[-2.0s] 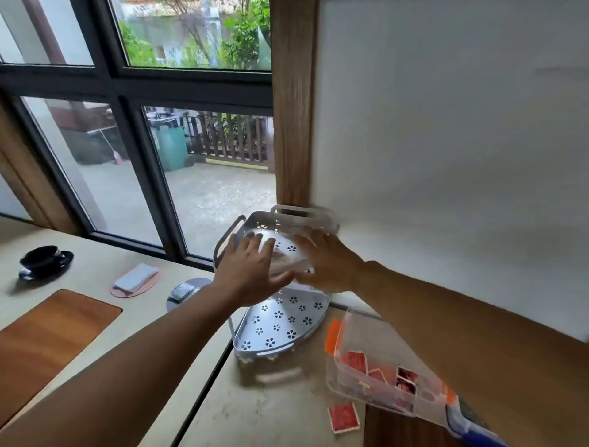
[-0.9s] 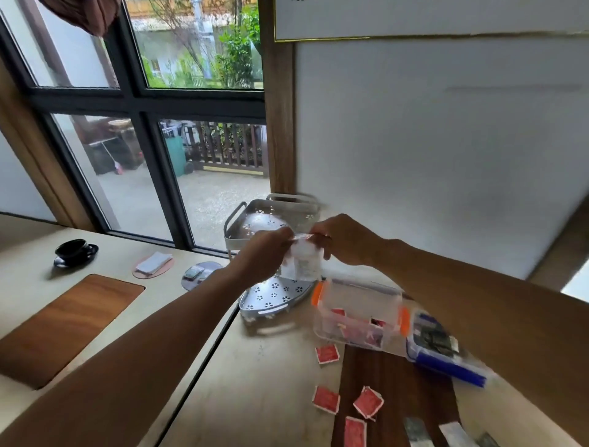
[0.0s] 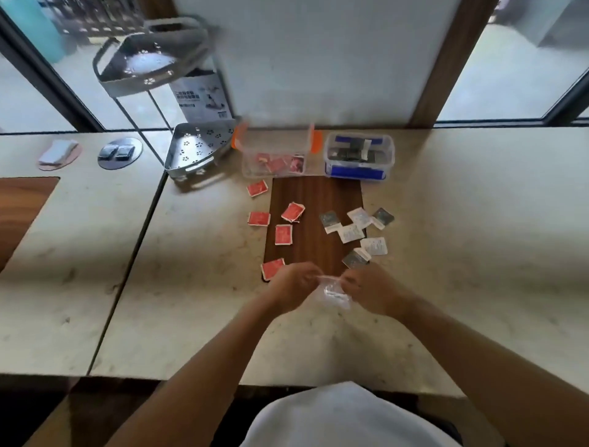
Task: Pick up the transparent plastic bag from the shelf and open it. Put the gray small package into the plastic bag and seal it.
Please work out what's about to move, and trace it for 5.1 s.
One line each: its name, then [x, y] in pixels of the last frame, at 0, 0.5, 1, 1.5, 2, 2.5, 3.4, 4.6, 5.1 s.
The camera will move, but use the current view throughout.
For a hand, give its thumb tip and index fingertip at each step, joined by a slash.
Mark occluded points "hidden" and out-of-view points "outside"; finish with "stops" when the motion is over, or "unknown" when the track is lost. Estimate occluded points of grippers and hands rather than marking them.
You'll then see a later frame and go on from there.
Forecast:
transparent plastic zip bag: [333, 290] [333, 313] [340, 316] [342, 324] [342, 318] [344, 330] [347, 315] [349, 219] [360, 173]
gray small packet: [335, 293] [336, 317] hidden hidden hidden hidden [347, 319] [351, 238] [359, 185]
left hand: [316, 282]/[319, 279] [323, 295]/[327, 294] [333, 304]/[330, 310] [333, 304]/[337, 309] [334, 309]/[340, 313] [339, 314]/[340, 321] [326, 304]/[325, 312] [339, 233]/[346, 236] [348, 182]/[352, 196]
right hand: [342, 279]/[349, 296] [347, 306]/[341, 300] [345, 298]/[342, 306] [335, 304]/[336, 308] [342, 310]/[340, 311] [345, 318]/[349, 328] [355, 302]/[367, 315] [367, 238]/[360, 242] [372, 187]/[367, 187]

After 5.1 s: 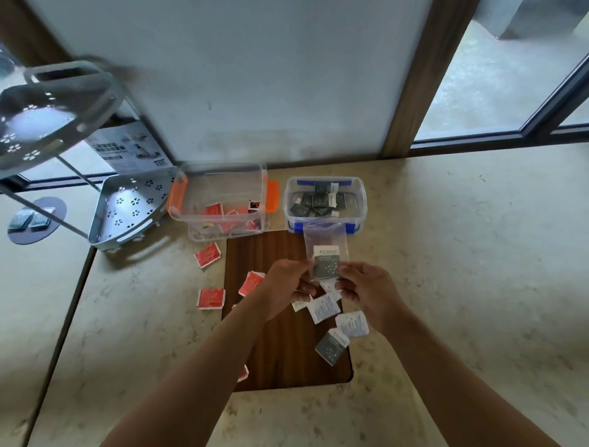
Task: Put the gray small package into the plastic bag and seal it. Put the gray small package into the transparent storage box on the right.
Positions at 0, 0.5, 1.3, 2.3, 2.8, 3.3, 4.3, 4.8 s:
transparent plastic zip bag: [326, 247] [329, 199] [327, 204] [327, 277] [355, 349] outside outside outside
gray small packet: [326, 263] [326, 209] [326, 191] hidden hidden hidden hidden hidden
left hand: [312, 260]/[319, 274] [314, 211]/[318, 224] [313, 199]/[317, 211] [308, 279]/[311, 279] [338, 354]/[339, 356] outside [319, 386]/[319, 399] [296, 357]/[301, 368]
right hand: [341, 266]/[336, 265] [339, 214]/[335, 220] [341, 206]/[338, 212] [343, 285]/[340, 291] [383, 359]/[379, 364] outside [358, 373]/[361, 369] [332, 352]/[344, 327]

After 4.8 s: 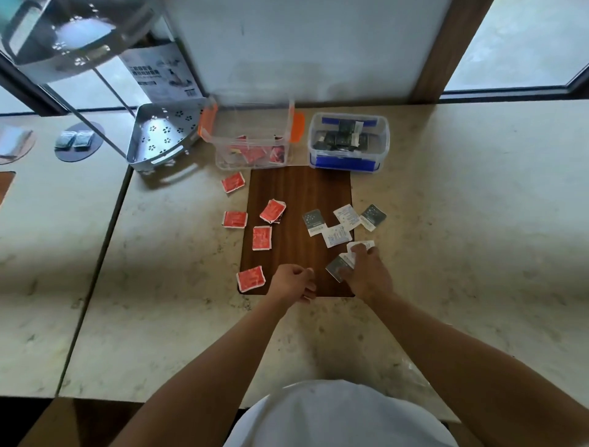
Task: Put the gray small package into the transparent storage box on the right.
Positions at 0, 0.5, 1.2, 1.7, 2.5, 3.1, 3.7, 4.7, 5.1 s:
gray small packet: [340, 267] [327, 267] [321, 292] [312, 275] hidden hidden hidden hidden hidden
gray small packet: [361, 246] [361, 246] [361, 246] [357, 251] [307, 257] [303, 253] hidden hidden hidden
gray small packet: [336, 236] [336, 236] [336, 236] [336, 236] [336, 236] [338, 243] [303, 246] [295, 258] hidden
gray small packet: [315, 222] [315, 222] [315, 222] [315, 222] [315, 222] [315, 222] [315, 222] [310, 246] [306, 257]
left hand: [308, 268]/[312, 279] [312, 249]/[314, 255] [336, 254]/[345, 278] [315, 240]/[337, 267] [311, 231]/[327, 240] [294, 225]/[316, 237] [301, 223]/[314, 231] [278, 225]/[307, 245] [297, 225]/[321, 249]
right hand: [341, 269]/[354, 251] [331, 263]/[339, 262] [324, 294]/[323, 289] [360, 254]/[362, 236] [308, 256]/[306, 255] [339, 250]/[342, 239] [305, 247]/[299, 240] [311, 238]/[311, 224] [306, 245]/[312, 238]

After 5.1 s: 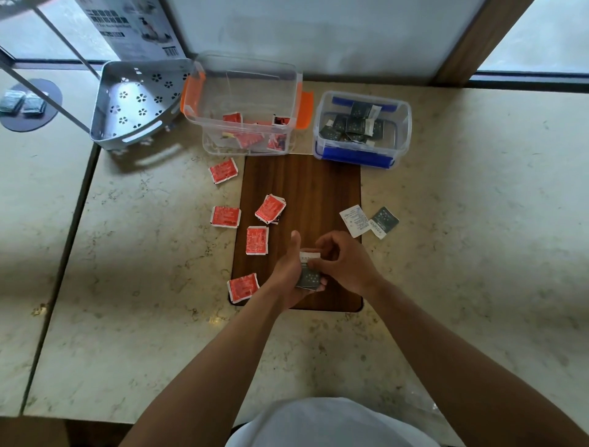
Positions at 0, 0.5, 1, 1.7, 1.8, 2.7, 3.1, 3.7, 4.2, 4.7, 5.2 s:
gray small packet: [355, 220] [353, 216] [338, 248] [312, 272] [315, 272] [317, 269] [310, 282] [311, 280] hidden hidden hidden
gray small packet: [383, 222] [383, 222] [383, 222] [383, 222] [383, 222] [351, 239] [337, 274] [323, 285] [335, 282] [361, 190] [366, 118]
left hand: [300, 232]/[325, 258] [303, 227]/[324, 247] [300, 232]/[324, 253] [307, 239]/[326, 257] [312, 244]/[327, 259] [318, 234]/[332, 254] [328, 278]/[324, 262] [321, 271]/[326, 259] [328, 260]/[338, 256] [349, 184]/[347, 179] [357, 114]/[355, 110]
right hand: [311, 258]/[317, 249] [349, 225]/[365, 208] [340, 240]/[339, 236] [328, 266]/[315, 268] [332, 268]/[318, 272] [348, 237]/[350, 236] [339, 271]/[337, 279] [318, 283]/[334, 300] [337, 281]/[329, 284] [370, 183]/[366, 187] [381, 117]/[383, 119]

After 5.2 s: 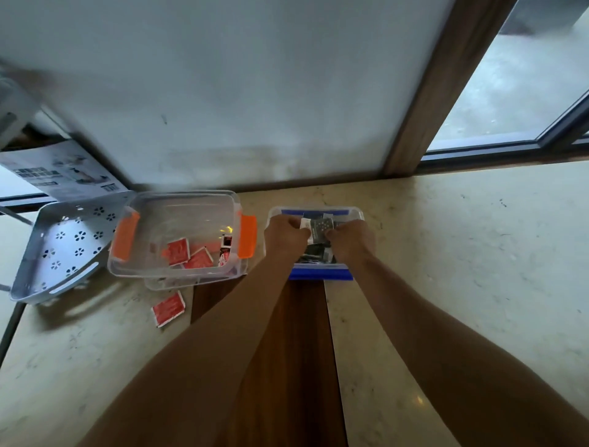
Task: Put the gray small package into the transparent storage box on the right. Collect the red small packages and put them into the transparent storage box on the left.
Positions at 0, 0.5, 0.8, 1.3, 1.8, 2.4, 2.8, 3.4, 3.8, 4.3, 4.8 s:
red small packet: [209, 397] [209, 397] [209, 397] [209, 397] [209, 397] [209, 397] [209, 397] [209, 397] [209, 397] [202, 416] outside
left hand: [307, 229]/[304, 225] [303, 226]/[299, 223] [289, 254]/[283, 244] [220, 419]/[221, 405] outside outside outside/[187, 446] outside outside/[190, 442] [136, 440]/[173, 433] [127, 432]/[174, 419]
right hand: [333, 229]/[335, 233] [332, 229]/[330, 232] [328, 255]/[324, 265] [271, 406]/[273, 392] outside outside outside outside [191, 435]/[182, 442] [192, 418]/[204, 394] outside

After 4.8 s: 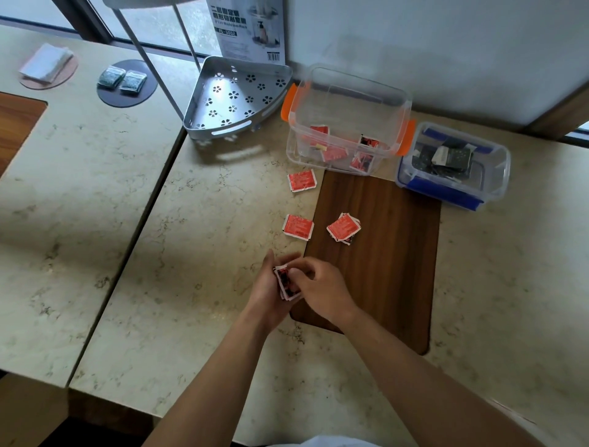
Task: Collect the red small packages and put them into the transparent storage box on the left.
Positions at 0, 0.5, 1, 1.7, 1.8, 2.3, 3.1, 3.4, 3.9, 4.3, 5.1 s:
red small packet: [288, 282] [273, 273] [271, 273] hidden hidden hidden hidden hidden hidden hidden hidden
red small packet: [297, 227] [294, 225] [287, 257] [287, 269] [289, 263] [292, 264] [295, 285] hidden hidden hidden hidden
red small packet: [343, 228] [343, 228] [343, 228] [336, 226] [342, 226] [353, 240] [313, 271] [303, 277] [296, 268] hidden hidden
red small packet: hidden hidden hidden hidden hidden [353, 226] [353, 226] [352, 227] [335, 236] [290, 234] [283, 227]
red small packet: [302, 181] [302, 181] [302, 181] [302, 181] [302, 181] [302, 181] [302, 181] [302, 181] [302, 181] [302, 181] [305, 213]
left hand: [270, 253]/[301, 259] [251, 242]/[286, 251] [250, 242]/[286, 254] [295, 256]/[302, 246] [295, 256]/[299, 246] [279, 231]/[308, 245] [315, 269]/[322, 264] [310, 281]/[322, 256] [289, 228]/[312, 251] [284, 205]/[311, 224] [275, 201]/[304, 218]
right hand: [291, 269]/[286, 268] [298, 229]/[306, 219] [294, 264]/[290, 256] [332, 230]/[336, 219] [332, 234]/[353, 216] [338, 243]/[348, 236] [323, 269]/[311, 255] [331, 245]/[338, 225] [337, 232]/[339, 228] [289, 221]/[292, 212] [305, 216]/[303, 213]

